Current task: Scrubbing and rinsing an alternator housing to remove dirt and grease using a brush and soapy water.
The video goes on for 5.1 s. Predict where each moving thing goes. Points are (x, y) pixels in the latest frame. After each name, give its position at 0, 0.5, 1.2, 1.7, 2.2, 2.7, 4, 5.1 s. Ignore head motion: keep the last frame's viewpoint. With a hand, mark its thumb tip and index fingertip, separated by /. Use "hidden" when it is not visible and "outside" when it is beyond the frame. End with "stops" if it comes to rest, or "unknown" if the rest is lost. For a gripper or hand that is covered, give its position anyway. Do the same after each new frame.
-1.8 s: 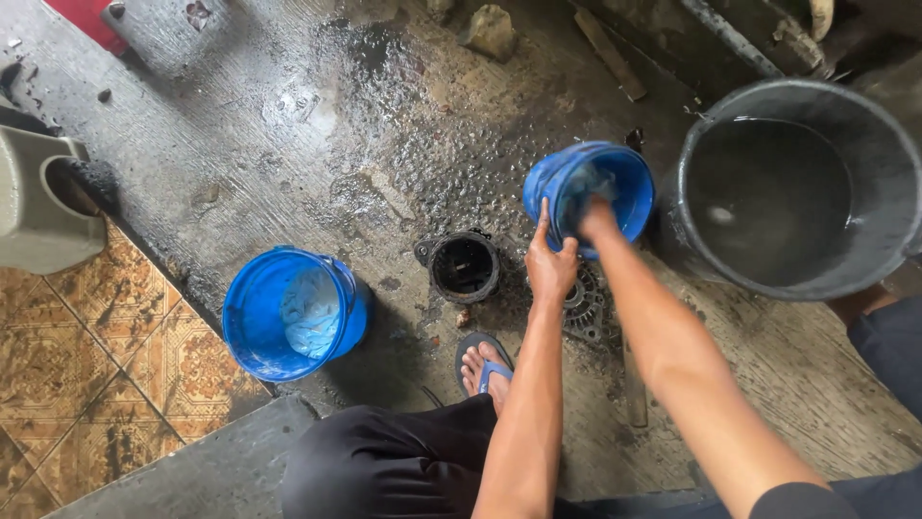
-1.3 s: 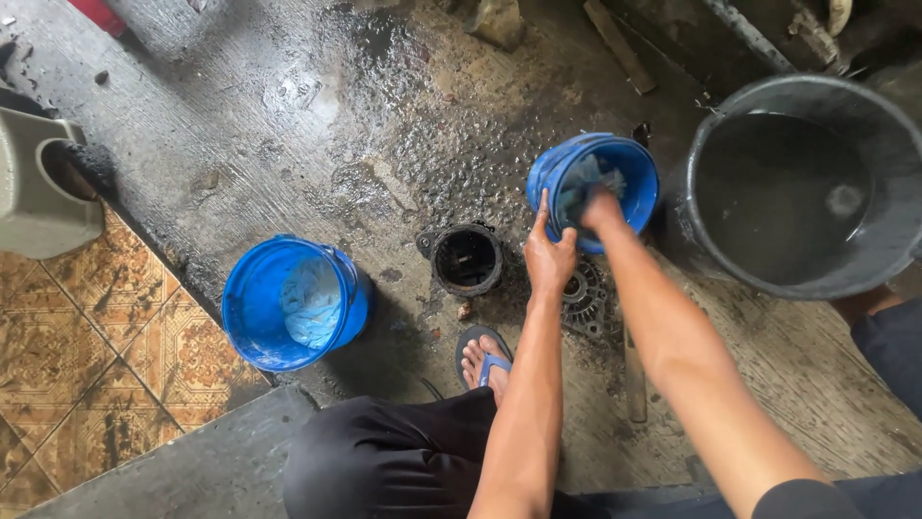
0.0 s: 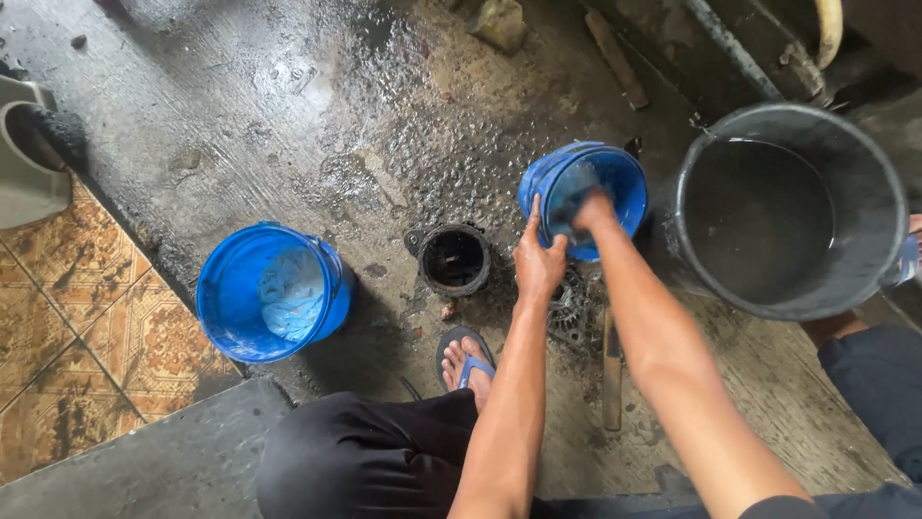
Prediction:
small blue bucket of soapy water: (583, 200) (585, 206) (587, 193) (594, 194) (598, 191) (597, 190) (614, 203) (602, 203)
right hand: (577, 207)/(580, 195) (577, 201)/(580, 191) (580, 182)/(585, 173) (577, 200)/(582, 194) (575, 184)/(585, 184) (570, 196)/(574, 196) (585, 215)/(588, 218) (580, 205)/(579, 211)

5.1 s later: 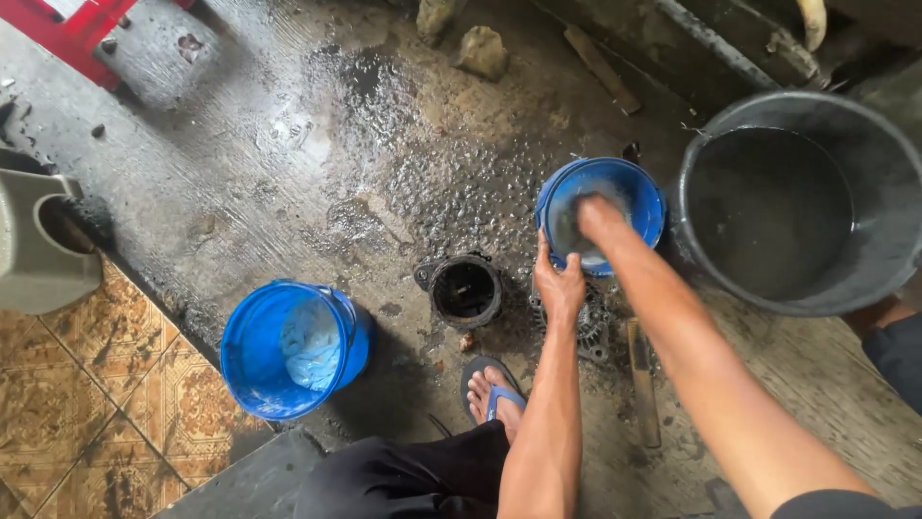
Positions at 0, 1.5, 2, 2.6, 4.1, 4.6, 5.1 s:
small blue bucket of soapy water: (601, 215) (602, 219) (610, 219) (599, 207) (592, 193) stops
yellow foamy sponge: hidden (615, 182) (595, 202) (577, 220) (536, 269) (557, 271) (601, 343)
silver slotted alternator end cover: (592, 326) (592, 326) (592, 326) (592, 326) (543, 323) (568, 331) (576, 314)
left hand: (574, 261)/(543, 228) (582, 264)/(550, 229) (584, 267)/(550, 229) (580, 250)/(546, 219) (572, 357)/(552, 347) (571, 353)/(558, 341) (573, 351)/(557, 338)
right hand: (583, 214)/(584, 219) (614, 197)/(611, 188) (589, 215)/(592, 215) (584, 221)/(592, 204) (530, 272)/(533, 254) (552, 284)/(550, 269) (604, 359)/(596, 345)

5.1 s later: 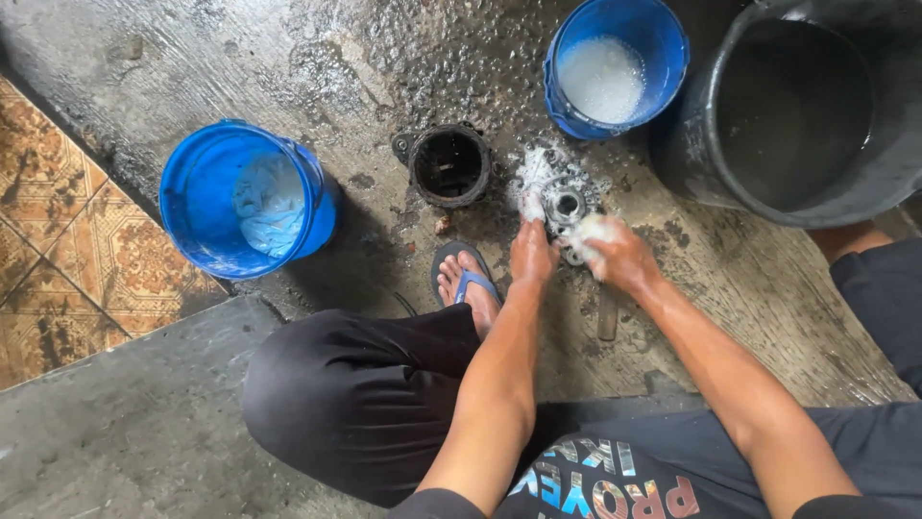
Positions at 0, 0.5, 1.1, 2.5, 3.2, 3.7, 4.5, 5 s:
yellow foamy sponge: (588, 236) (593, 261) (622, 245) (625, 228) (587, 196) (555, 169) (600, 192) (578, 189)
silver slotted alternator end cover: (566, 206) (569, 203) (577, 213) (579, 221) (574, 175) (560, 189) (574, 204) (562, 198)
left hand: (557, 243)/(543, 229) (554, 246)/(544, 230) (553, 236)/(547, 227) (591, 167)/(569, 158) (552, 164)/(546, 152) (544, 172)/(537, 161) (544, 179)/(531, 171) (556, 190)/(549, 177)
right hand: (588, 253)/(583, 238) (581, 276)/(584, 262) (597, 257)/(623, 239) (610, 229)/(630, 216) (575, 96)/(579, 86) (561, 187)/(571, 160) (598, 195)/(607, 181) (572, 204)/(586, 182)

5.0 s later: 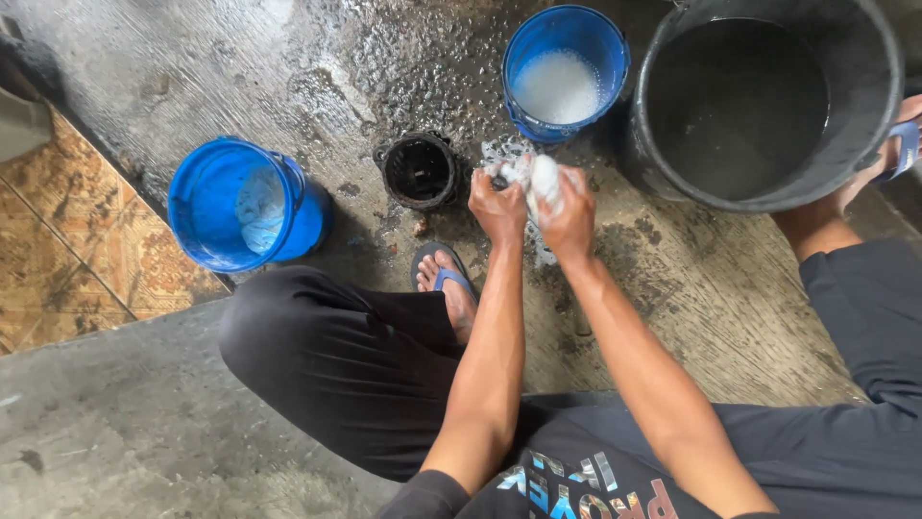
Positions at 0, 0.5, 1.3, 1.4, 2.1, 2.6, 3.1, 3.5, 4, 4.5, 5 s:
yellow foamy sponge: (543, 183) (572, 232) (580, 186) (588, 173) (549, 73) (567, 104) (488, 84) (466, 150) (457, 120) (472, 113) (468, 113)
silver slotted alternator end cover: (519, 182) (531, 203) (519, 203) (518, 204) (525, 208) stops
dark cylindrical alternator housing: (419, 170) (419, 170) (419, 170) (419, 170) (419, 170) (430, 175) (443, 164) (440, 166) (468, 172) (466, 166) (473, 166)
left hand: (519, 179)/(511, 168) (496, 191)/(486, 177) (482, 189)/(469, 181) (479, 189)/(468, 183) (477, 178)/(451, 168) (469, 159)/(453, 164) (436, 156)/(438, 157) (433, 149)/(443, 158) (467, 175)/(478, 180) (437, 157)/(454, 158) (452, 161)/(472, 167)
right hand: (539, 197)/(550, 176) (559, 241)/(570, 225) (579, 193)/(592, 172) (590, 178)/(600, 154) (549, 87)/(554, 55) (554, 114)/(569, 112) (479, 90)/(484, 63) (457, 169)/(466, 153) (452, 136)/(451, 122) (465, 111)/(466, 104) (458, 114)/(462, 106)

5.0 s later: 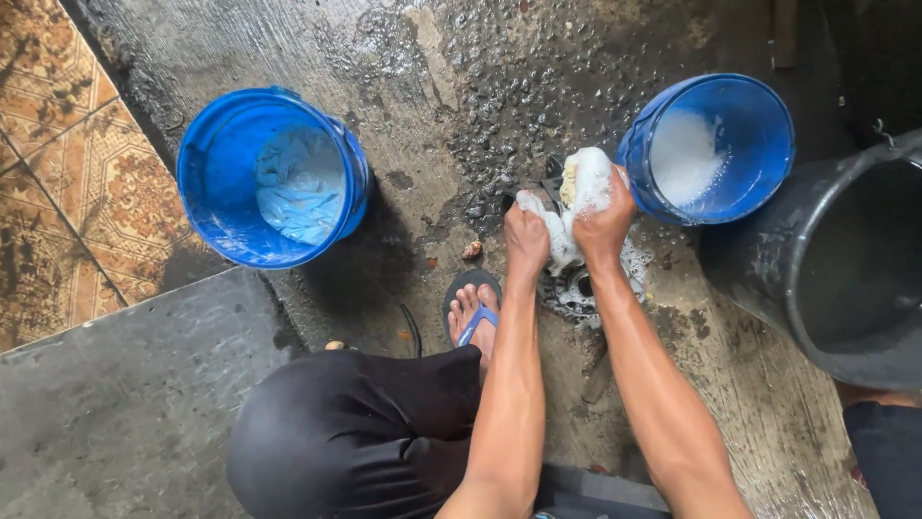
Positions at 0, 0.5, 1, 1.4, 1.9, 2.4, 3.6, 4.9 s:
yellow foamy sponge: (585, 182) (598, 189) (684, 197) (687, 116) (675, 139) (661, 188) (710, 285) (805, 273)
dark cylindrical alternator housing: (547, 216) (550, 216) (614, 215) (616, 269) (619, 258) (608, 269) (620, 252) (729, 374)
left hand: (528, 205)/(544, 213) (561, 216)/(517, 204) (632, 233)/(585, 210) (630, 282)/(585, 254) (574, 276)/(568, 238) (553, 242)/(562, 238) (540, 259)/(576, 225) (731, 439)/(692, 364)
right hand: (572, 178)/(580, 168) (592, 180)/(587, 178) (727, 192)/(712, 182) (680, 122)/(695, 96) (652, 164)/(645, 153) (653, 229)/(663, 168) (749, 265)/(733, 265) (783, 283)/(775, 262)

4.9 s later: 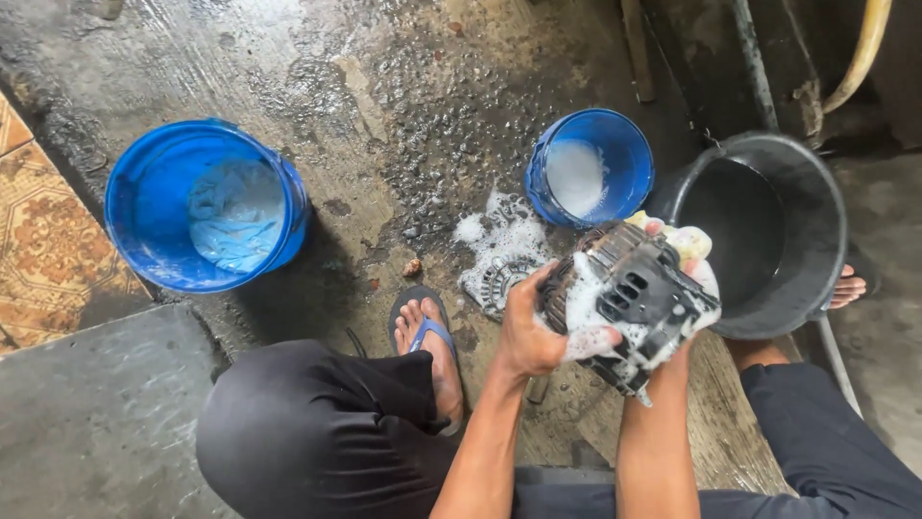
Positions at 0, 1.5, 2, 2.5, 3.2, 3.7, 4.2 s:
yellow foamy sponge: (677, 242) hidden hidden (607, 391) (555, 391) (536, 391) (571, 352)
dark cylindrical alternator housing: (630, 306) (701, 404) (684, 439) (676, 425) (635, 393) (542, 303) (527, 286)
left hand: (634, 339)/(600, 295) (713, 429)/(668, 399) (686, 435)/(667, 455) (664, 409)/(650, 425) (646, 374)/(614, 378) (523, 293)/(518, 303) (534, 314)/(515, 312)
right hand: (662, 248)/(655, 235) (775, 455)/(718, 415) (764, 477)/(718, 469) (772, 473)/(724, 469) (760, 424)/(693, 383) (542, 395)/(548, 347) (569, 359)/(573, 349)

